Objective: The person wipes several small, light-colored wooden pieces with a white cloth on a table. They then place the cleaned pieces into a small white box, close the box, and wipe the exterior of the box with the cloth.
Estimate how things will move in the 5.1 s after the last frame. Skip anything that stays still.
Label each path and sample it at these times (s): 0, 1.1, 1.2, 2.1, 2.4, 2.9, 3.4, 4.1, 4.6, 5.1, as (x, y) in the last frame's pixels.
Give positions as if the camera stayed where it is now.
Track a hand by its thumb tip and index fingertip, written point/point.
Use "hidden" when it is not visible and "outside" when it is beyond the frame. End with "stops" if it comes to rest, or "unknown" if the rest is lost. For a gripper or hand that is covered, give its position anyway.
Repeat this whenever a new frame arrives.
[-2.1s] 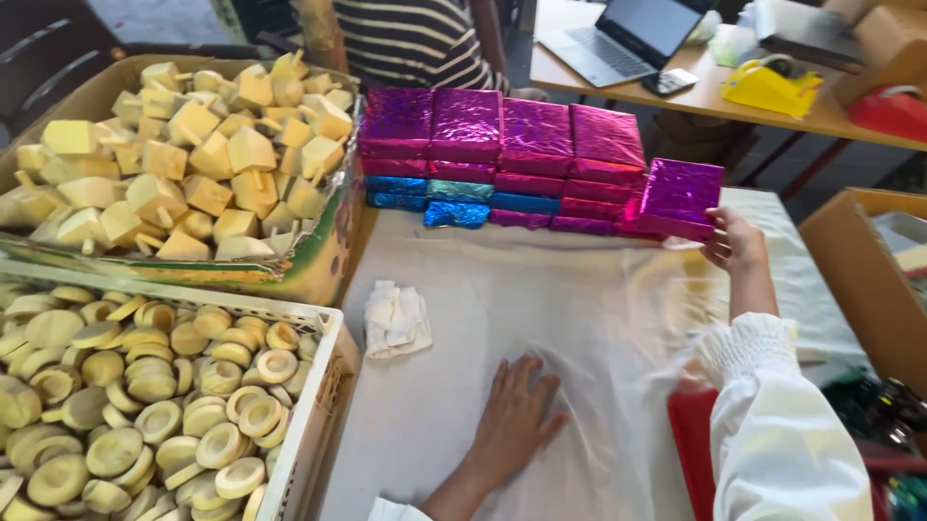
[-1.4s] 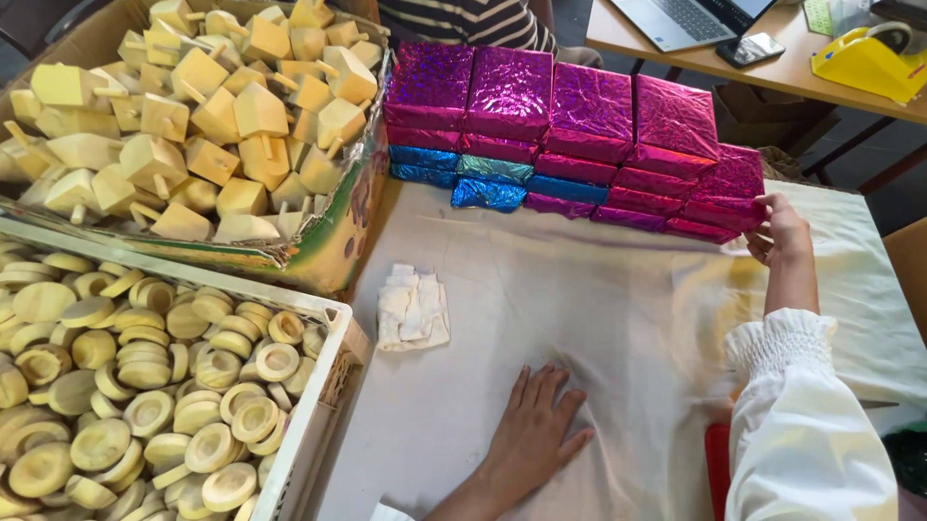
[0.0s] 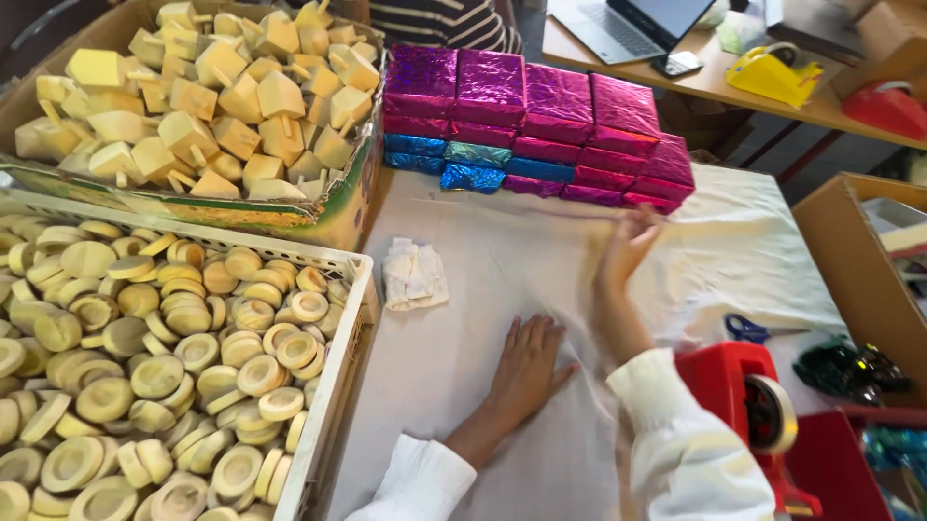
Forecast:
small white cloth: (414, 275) (414, 275) (414, 275) (460, 288) (566, 340) (565, 357) (559, 352) (554, 353) (548, 356) (543, 353)
left hand: (574, 362)/(559, 329) (524, 339)/(507, 315) (526, 340)/(509, 316) (443, 292)/(441, 270) (544, 336)/(532, 304) (545, 355)/(533, 322) (546, 347)/(545, 323) (486, 152)/(462, 96) (255, 167)/(185, 89) (261, 160)/(230, 120)
right hand: (622, 214)/(641, 208) (530, 377)/(538, 351) (531, 378)/(539, 353) (544, 373)/(563, 346) (588, 357)/(589, 336) (593, 359)/(616, 338) (539, 377)/(547, 348) (534, 381)/(546, 344) (525, 383)/(538, 348) (521, 378)/(532, 344)

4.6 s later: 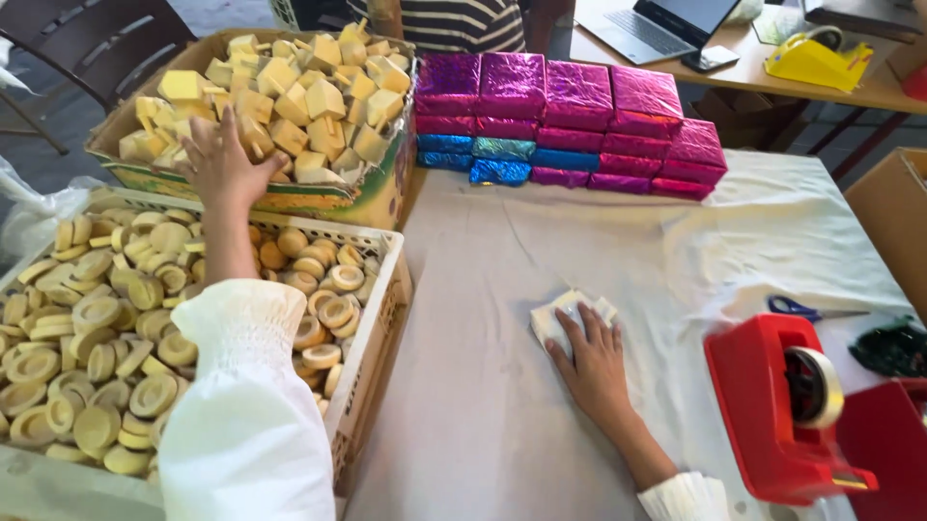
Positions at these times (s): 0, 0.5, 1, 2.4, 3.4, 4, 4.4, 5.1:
small white cloth: (571, 321) (563, 317) (569, 319) (645, 309) (582, 337) (566, 350) (579, 341) (568, 343)
wooden spinning top: hidden hidden hidden (576, 342) (566, 354) (557, 357) stops
left hand: (290, 158)/(228, 91) (294, 155)/(266, 119) (281, 138)/(283, 137) (560, 346)/(548, 340) (550, 365)/(539, 361) stops
right hand: (550, 346)/(561, 313) (545, 342)/(555, 309) (546, 342)/(557, 310) (657, 311)/(680, 298) (596, 351)/(586, 331) (576, 364)/(565, 348) (589, 356)/(577, 338) (578, 354)/(567, 340)

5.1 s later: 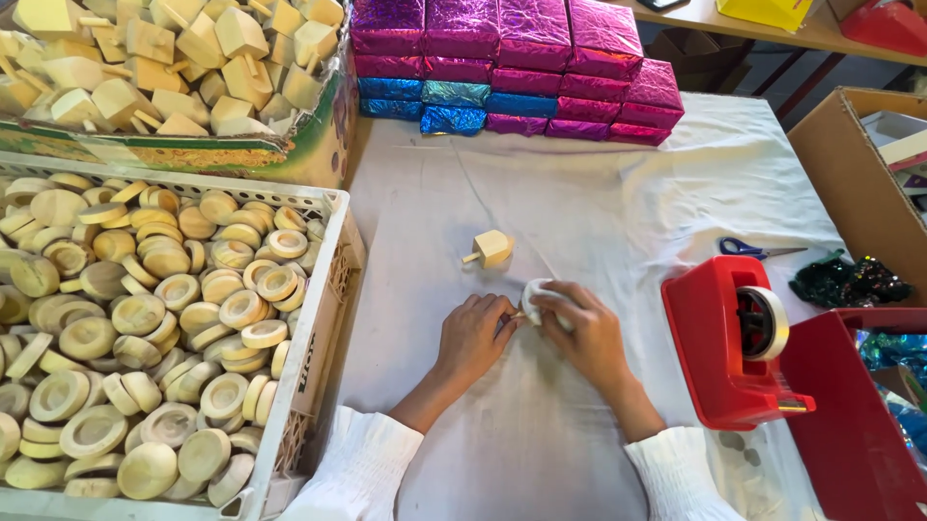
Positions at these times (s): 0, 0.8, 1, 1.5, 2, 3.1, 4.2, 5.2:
small white cloth: (539, 301) (557, 294) (541, 301) (549, 298) (572, 307) (565, 303) (535, 308) (552, 305)
wooden spinning top: (527, 310) (536, 308) (525, 314) (533, 311) (544, 304) (545, 316) (530, 318) (536, 316)
right hand: (548, 312)/(538, 298) (560, 303)/(549, 286) (542, 315)/(534, 296) (550, 304)/(546, 286) (570, 290)/(570, 279) (566, 307)/(566, 302) (550, 315)/(544, 300) (553, 312)/(550, 299)

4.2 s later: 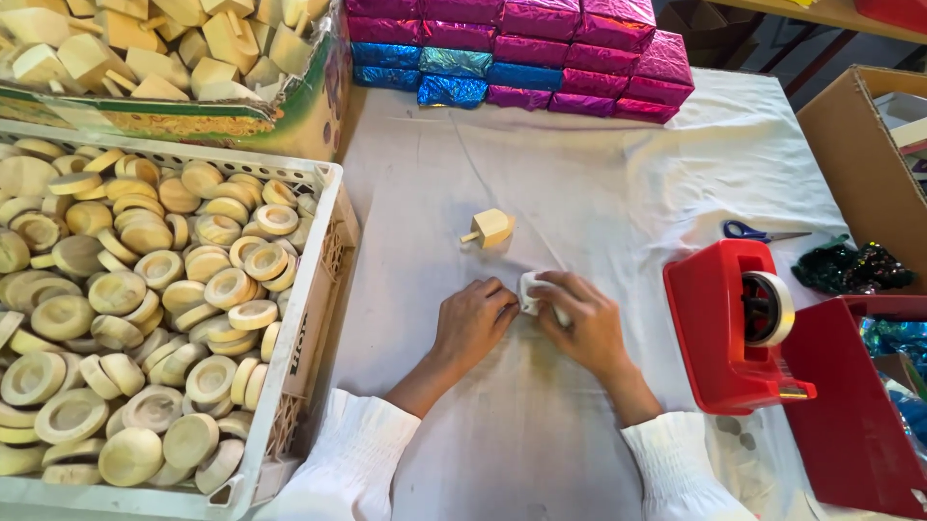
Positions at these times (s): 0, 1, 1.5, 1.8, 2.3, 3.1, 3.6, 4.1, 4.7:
small white cloth: (536, 292) (554, 290) (581, 275) (566, 279) (585, 280) (568, 288) (571, 281) stops
wooden spinning top: (530, 302) (537, 300) (545, 294) (541, 296) (547, 305) (546, 305) (544, 299) (550, 304) (547, 293)
right hand: (552, 299)/(546, 284) (554, 297)/(552, 283) (582, 278)/(580, 265) (567, 290)/(561, 277) (588, 287)/(583, 269) (568, 295)/(560, 279) (573, 288)/(569, 271) stops

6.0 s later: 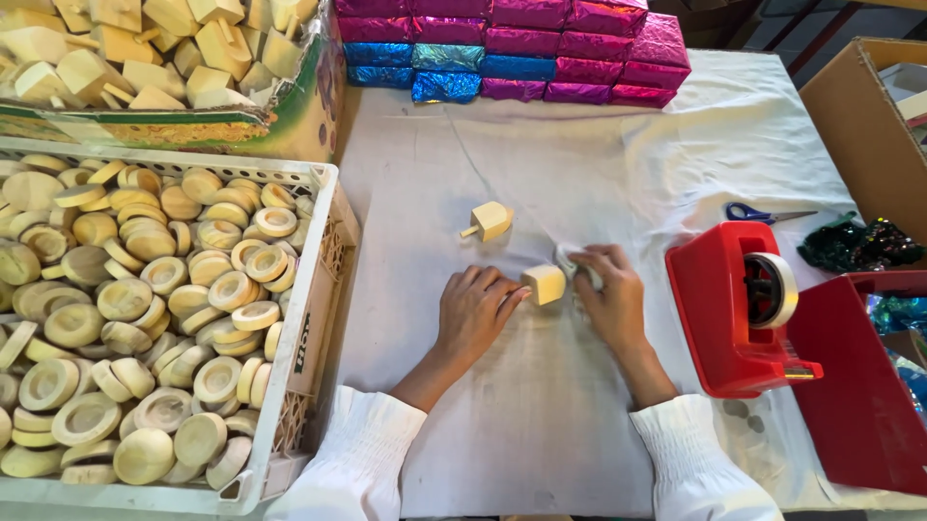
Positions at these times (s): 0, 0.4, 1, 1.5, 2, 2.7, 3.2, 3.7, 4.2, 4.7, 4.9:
small white cloth: (574, 268) (555, 277) (570, 275) (581, 271) (554, 281) (567, 282) (552, 286) (577, 278) (578, 283) (546, 283) (555, 283)
right hand: (578, 275)/(571, 256) (557, 288)/(545, 268) (570, 278)/(565, 259) (583, 270)/(578, 254) (555, 282)/(547, 264) (569, 274)/(563, 259) (561, 283)/(552, 265) (579, 271)/(576, 256) (582, 277)/(574, 261) (546, 288)/(541, 271) (552, 278)/(549, 263)

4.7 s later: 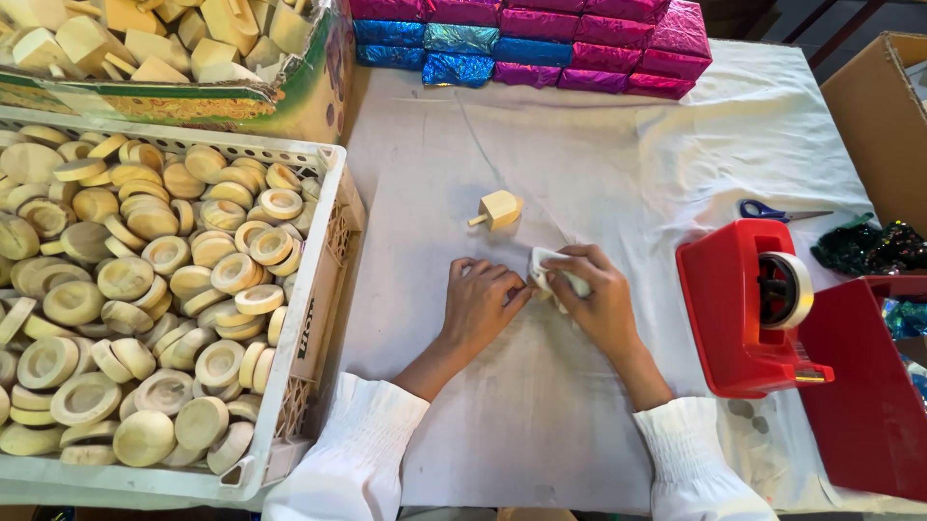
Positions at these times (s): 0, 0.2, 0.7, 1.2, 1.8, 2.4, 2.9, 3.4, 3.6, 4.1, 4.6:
small white cloth: (553, 275) (562, 275) (571, 270) (587, 262) (579, 284) (565, 294) (569, 290) (617, 267) (612, 263) (634, 259) (622, 261)
wooden spinning top: (539, 285) (543, 283) (546, 270) (537, 249) (556, 277) (535, 275) (535, 274) (605, 238) stops
left hand: (532, 292)/(516, 296) (536, 291)/(517, 295) (532, 280)/(515, 286) (516, 267)/(506, 270) (543, 303)/(518, 260) (539, 287)/(523, 256) (538, 290)/(520, 250) (512, 263)/(493, 218) (510, 264)/(493, 224) (511, 273)/(493, 236) (509, 265)/(495, 241)
right hand: (553, 280)/(549, 262) (559, 270)/(557, 254) (574, 261)/(570, 239) (603, 244)/(590, 242) (560, 269)/(565, 252) (575, 265)/(566, 258) (560, 269)/(557, 275) (641, 238)/(633, 240) (634, 239)/(632, 239) (657, 244)/(659, 240) (637, 244)/(642, 241)

